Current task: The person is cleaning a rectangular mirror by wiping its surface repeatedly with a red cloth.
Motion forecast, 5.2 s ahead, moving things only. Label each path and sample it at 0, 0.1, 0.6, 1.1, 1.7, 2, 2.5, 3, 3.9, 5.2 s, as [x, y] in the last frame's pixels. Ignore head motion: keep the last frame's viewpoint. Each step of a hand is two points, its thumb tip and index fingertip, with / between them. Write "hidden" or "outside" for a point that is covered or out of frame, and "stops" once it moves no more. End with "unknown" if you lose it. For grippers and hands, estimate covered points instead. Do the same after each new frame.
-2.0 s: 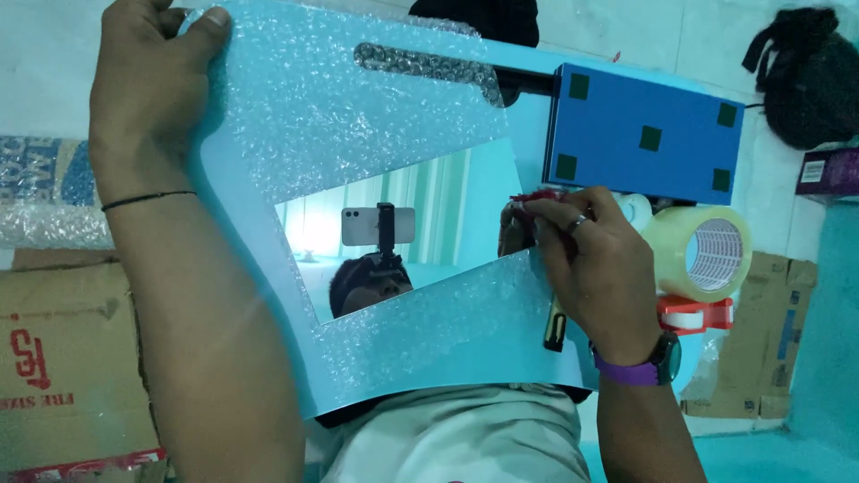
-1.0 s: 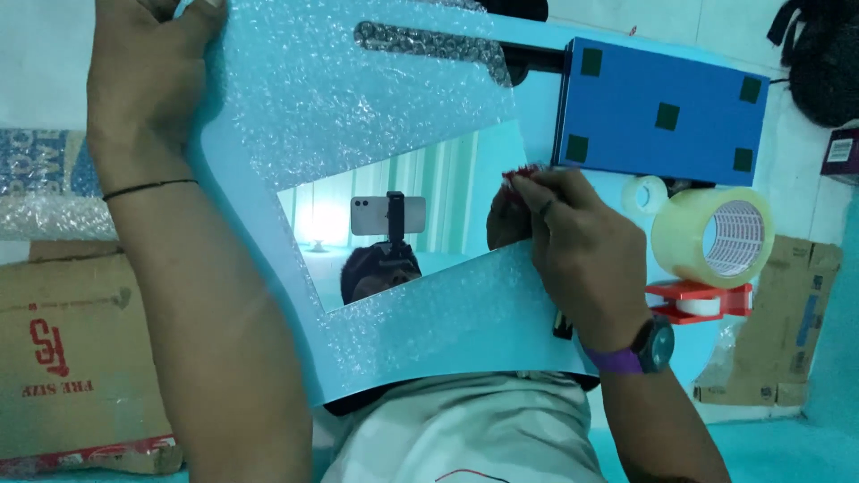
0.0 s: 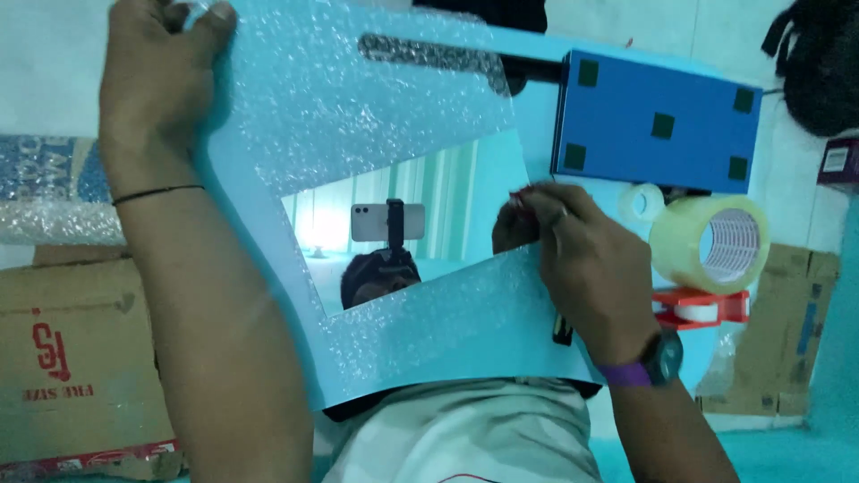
red cloth: [523, 201] [538, 204] [518, 200] [486, 246] [400, 271] [560, 213] [514, 208] [488, 139] [500, 189] [476, 183]
yellow utility knife: [565, 317] [565, 317] [565, 317] [565, 317] [565, 317] [565, 317] [565, 317] [565, 317] [565, 317] [571, 295]
right hand: [543, 205]/[526, 193] [555, 226]/[534, 207] [529, 217]/[516, 208] [501, 267]/[487, 247] [414, 294]/[407, 285] [559, 232]/[544, 222] [513, 232]/[509, 215] [495, 142]/[498, 143] [505, 204]/[494, 192] [478, 202]/[463, 194]

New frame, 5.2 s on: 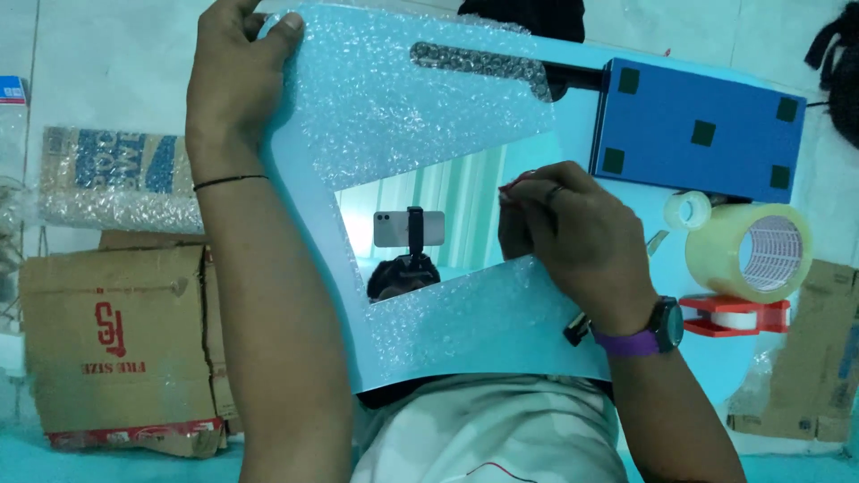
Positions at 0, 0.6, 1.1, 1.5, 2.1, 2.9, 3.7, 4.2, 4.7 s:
red cloth: [517, 186] [530, 174] [468, 167] [542, 199] [508, 237] [614, 205] [605, 214] [616, 221] [544, 223]
left hand: [293, 18]/outside [294, 14]/outside [293, 15]/outside [293, 18]/outside [291, 15]/outside [295, 15]/outside [295, 27]/outside [355, 78]/[337, 46] [310, 22]/outside
right hand: [518, 204]/[503, 197] [533, 184]/[522, 178] [463, 185]/[460, 183] [549, 217]/[538, 198] [522, 258]/[510, 239] [599, 203]/[592, 185] [621, 238]/[608, 223] [628, 246]/[620, 226] [557, 261]/[534, 244]

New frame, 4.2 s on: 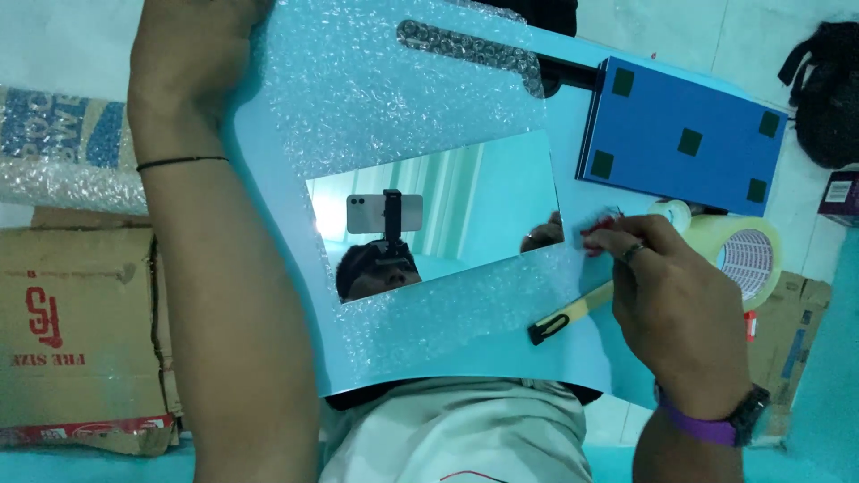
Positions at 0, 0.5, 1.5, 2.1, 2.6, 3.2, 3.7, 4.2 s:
red cloth: [601, 233] [530, 232] [509, 237] [626, 258] [569, 375] [549, 344] [531, 226] [531, 192]
left hand: [339, 60]/[321, 23] outside outside outside [627, 462]/[625, 345] [573, 375]/[569, 313] [517, 246]/[545, 210] [540, 233]/[550, 185]
right hand: [612, 260]/[604, 238] [541, 271]/[519, 252] [538, 262]/[521, 241] [623, 286]/[634, 227] [579, 375]/[588, 361] [609, 326]/[597, 308] [558, 304]/[566, 272] [550, 303]/[577, 273]

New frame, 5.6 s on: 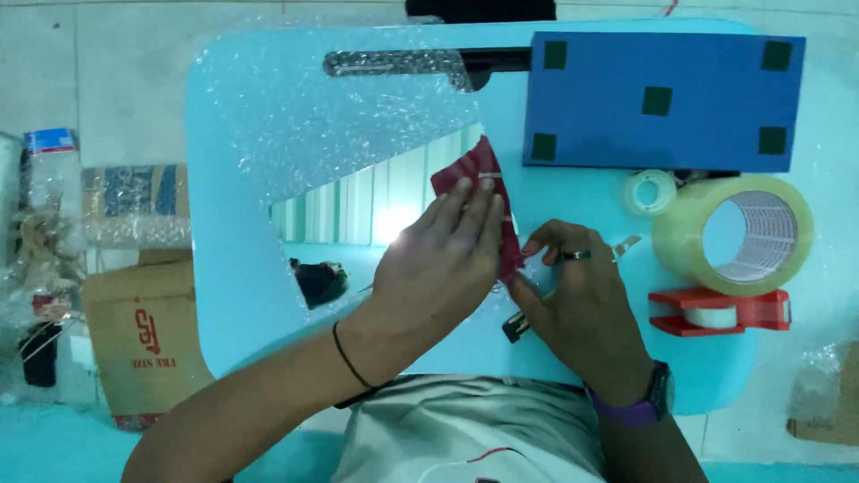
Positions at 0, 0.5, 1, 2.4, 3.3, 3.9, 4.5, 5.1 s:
red cloth: [479, 201] [478, 191] [473, 168] [488, 219] [484, 236] [495, 362] [549, 245] [479, 207]
left hand: [473, 230]/[495, 183] [475, 228]/[494, 177] [475, 219]/[489, 163] [484, 263]/[501, 206] [477, 282]/[498, 231] [467, 359]/[477, 327] [360, 304]/[346, 262] [329, 314]/[238, 203]
right hand: [511, 276]/[535, 242] [508, 273]/[533, 242] [504, 280]/[533, 247] [514, 279]/[542, 210] [519, 285]/[542, 213] [573, 327]/[556, 278] [534, 265]/[558, 214] [501, 227]/[479, 188]

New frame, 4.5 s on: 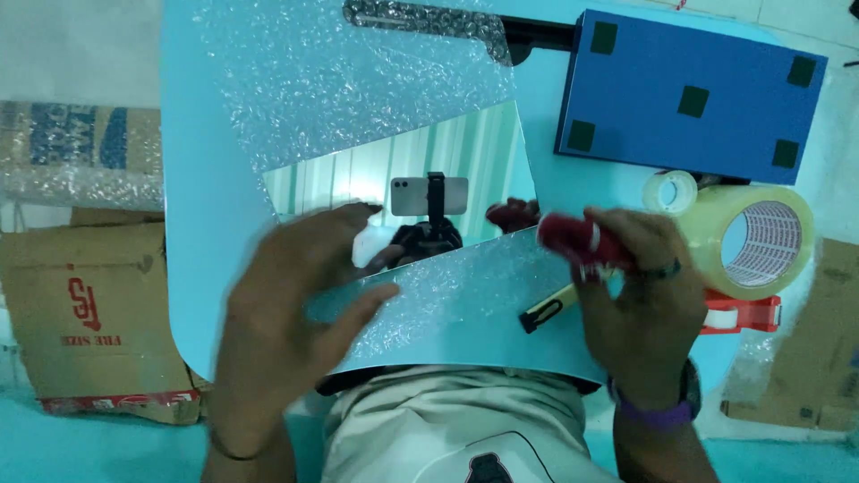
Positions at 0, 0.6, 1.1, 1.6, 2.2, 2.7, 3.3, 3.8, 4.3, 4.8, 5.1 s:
red cloth: [584, 241] [510, 196] [489, 123] [508, 197] [451, 244] [356, 264] [404, 241] [478, 230] [295, 285] [347, 177] [276, 197]
left hand: [391, 296]/[379, 249] [341, 303]/[240, 170] [337, 290]/[244, 170] [337, 285]/[251, 173] [324, 294]/[259, 174] [315, 287]/[251, 173] [308, 289]/[247, 173] [305, 284]/[243, 174] [300, 289]/[244, 175] [310, 291]/[244, 179] [306, 289]/[234, 174]
right hand: [560, 261]/[602, 211] [532, 219]/[513, 176] [514, 140]/[504, 102] [532, 220]/[517, 178] [465, 268]/[454, 240] [364, 305]/[341, 268] [411, 260]/[403, 223] [480, 267]/[473, 224] [306, 296]/[300, 271] [355, 197]/[349, 159] [293, 217]/[279, 195]

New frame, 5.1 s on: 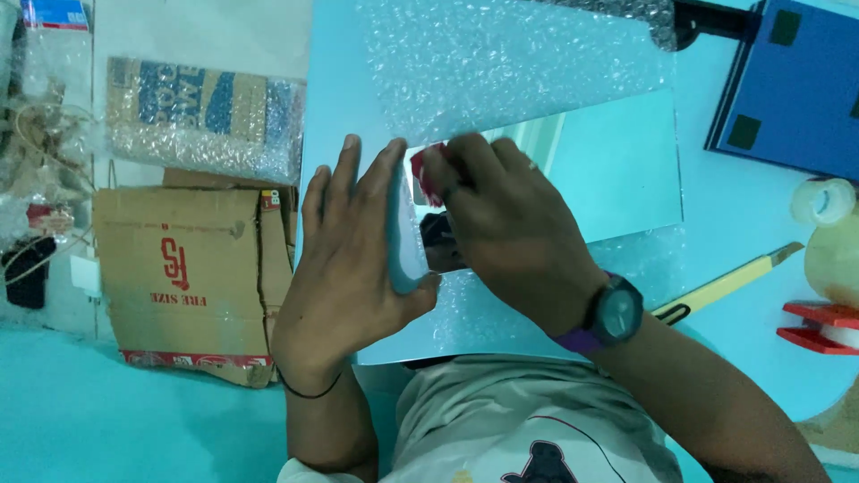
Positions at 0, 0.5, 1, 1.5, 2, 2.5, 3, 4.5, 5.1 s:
red cloth: [428, 174] [412, 207] [420, 236] [424, 241] [438, 253] [436, 248] [440, 247] [436, 252] [485, 263]
right hand: [439, 196]/[435, 173] [427, 222]/[433, 223] [428, 235]/[451, 245] [429, 251]/[444, 247] [472, 241]/[442, 243] [446, 268]/[439, 274] [454, 269]/[435, 263] [444, 261]/[439, 262] [491, 292]/[470, 249]

